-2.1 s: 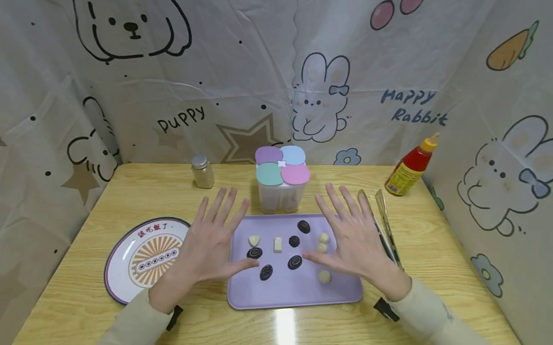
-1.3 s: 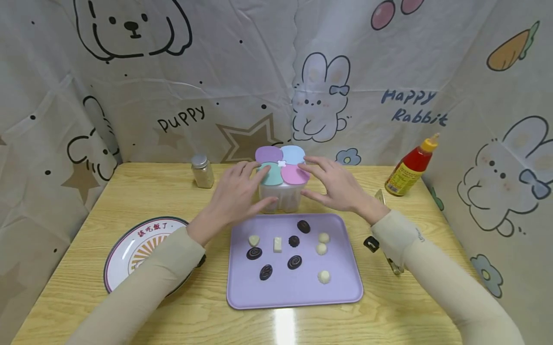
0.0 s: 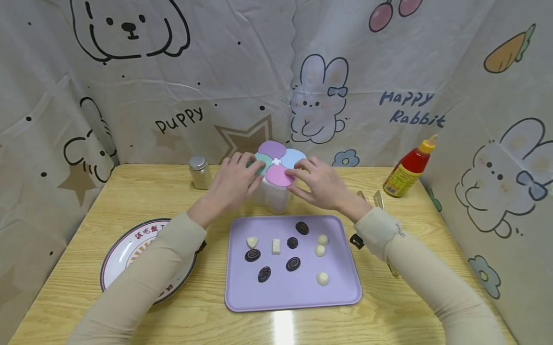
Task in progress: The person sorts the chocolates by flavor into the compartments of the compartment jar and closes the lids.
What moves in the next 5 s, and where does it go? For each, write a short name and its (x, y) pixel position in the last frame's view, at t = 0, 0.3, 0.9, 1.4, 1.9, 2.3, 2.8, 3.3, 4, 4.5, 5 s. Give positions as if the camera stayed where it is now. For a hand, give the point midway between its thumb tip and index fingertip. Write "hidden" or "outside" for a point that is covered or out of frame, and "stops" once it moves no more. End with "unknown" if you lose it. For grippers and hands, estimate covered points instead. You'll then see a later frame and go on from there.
pink flip lid: (279, 175) (278, 176) (279, 173) (280, 167) (280, 160) (281, 157) stops
metal tongs: (381, 232) (381, 232) (381, 232) (381, 232) (381, 232) (381, 232) (381, 232) (381, 232) (372, 227) (370, 210) (372, 210)
left hand: (265, 170) (266, 172) (267, 173) (267, 173) (270, 160) stops
right hand: (286, 181) (282, 182) (280, 180) (289, 169) (288, 159) (296, 154) (347, 186) (380, 216) (369, 223) (375, 218) (380, 218)

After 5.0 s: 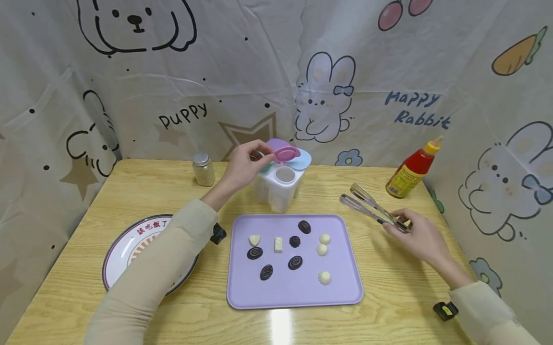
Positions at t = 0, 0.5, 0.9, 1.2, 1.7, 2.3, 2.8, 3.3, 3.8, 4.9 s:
metal tongs: (377, 211) (369, 234) (364, 244) (360, 243) (360, 243) (358, 243) (354, 241) (354, 233) (344, 199) (320, 175)
round white chocolate: (325, 239) (325, 239) (325, 239) (325, 239) (326, 236) (325, 235) (322, 235) (320, 222) (307, 188) (277, 199)
right hand: (383, 219) (378, 241) (372, 248) (368, 247) (369, 248) (366, 248) (363, 246) (361, 239) (354, 208) (332, 180)

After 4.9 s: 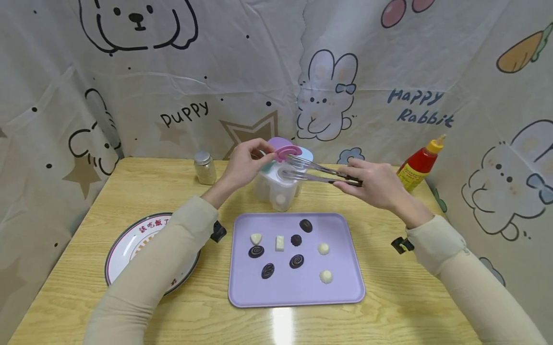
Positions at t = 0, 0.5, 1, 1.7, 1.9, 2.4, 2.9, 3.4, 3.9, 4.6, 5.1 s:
metal tongs: (321, 173) (345, 194) (357, 230) (356, 253) (356, 254) (356, 252) (357, 238) (345, 203) (328, 175) (321, 172) (345, 194)
round white chocolate: (323, 248) (323, 248) (323, 248) (323, 248) (323, 248) (324, 244) (323, 230) (310, 193) (291, 168) hidden hidden
right hand: (333, 179) (358, 200) (366, 234) (366, 256) (365, 257) (366, 256) (364, 243) (357, 210) (341, 182) (332, 176) (357, 200)

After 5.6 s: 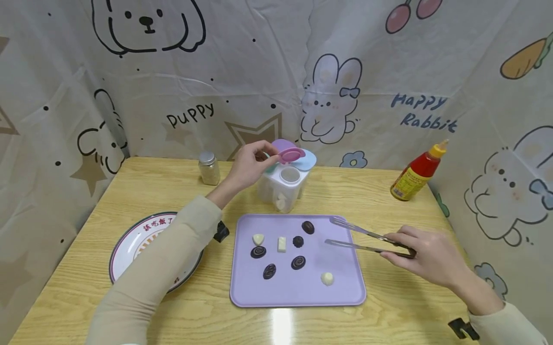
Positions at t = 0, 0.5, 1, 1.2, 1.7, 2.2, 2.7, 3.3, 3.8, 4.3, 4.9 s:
metal tongs: (370, 241) (371, 277) (368, 288) (367, 287) (364, 276) (363, 240) (347, 201) (327, 174) (327, 177) (336, 203) (322, 235)
round white chocolate: (327, 279) (327, 279) (327, 279) (327, 277) (325, 267) (325, 227) (310, 190) (291, 167) hidden hidden hidden
right hand: (378, 247) (379, 282) (378, 292) (376, 292) (373, 282) (374, 248) (358, 210) (339, 181) (341, 183) (348, 207) (332, 237)

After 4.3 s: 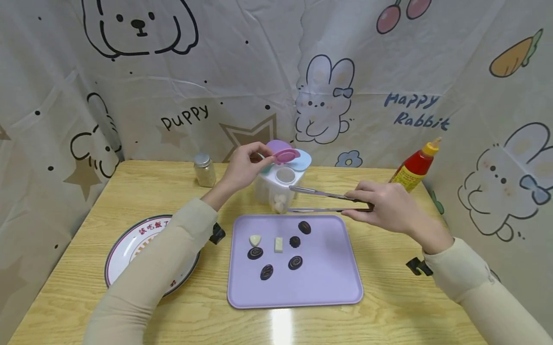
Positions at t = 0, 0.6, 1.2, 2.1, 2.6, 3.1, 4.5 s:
metal tongs: (331, 202) (318, 235) (310, 239) (311, 239) (320, 220) (323, 181) (323, 198)
rectangular white chocolate: (278, 244) (278, 244) (278, 244) (278, 240) (282, 218) (284, 175) hidden
right hand: (343, 207) (327, 237) (320, 239) (321, 240) (329, 224) (336, 188) (335, 202)

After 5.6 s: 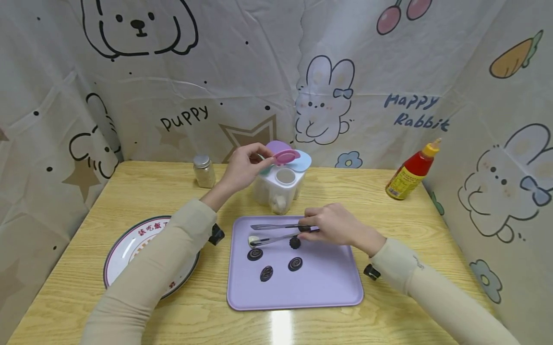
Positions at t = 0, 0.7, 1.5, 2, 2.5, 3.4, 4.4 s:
metal tongs: (286, 232) (284, 234) (315, 224) (329, 193) (322, 176) (326, 178) (375, 204)
heart-shaped white chocolate: (254, 241) (254, 238) (282, 223) (291, 187) (285, 169) hidden hidden
right hand: (299, 231) (295, 233) (326, 229) (342, 200) (334, 182) (339, 185) (381, 212)

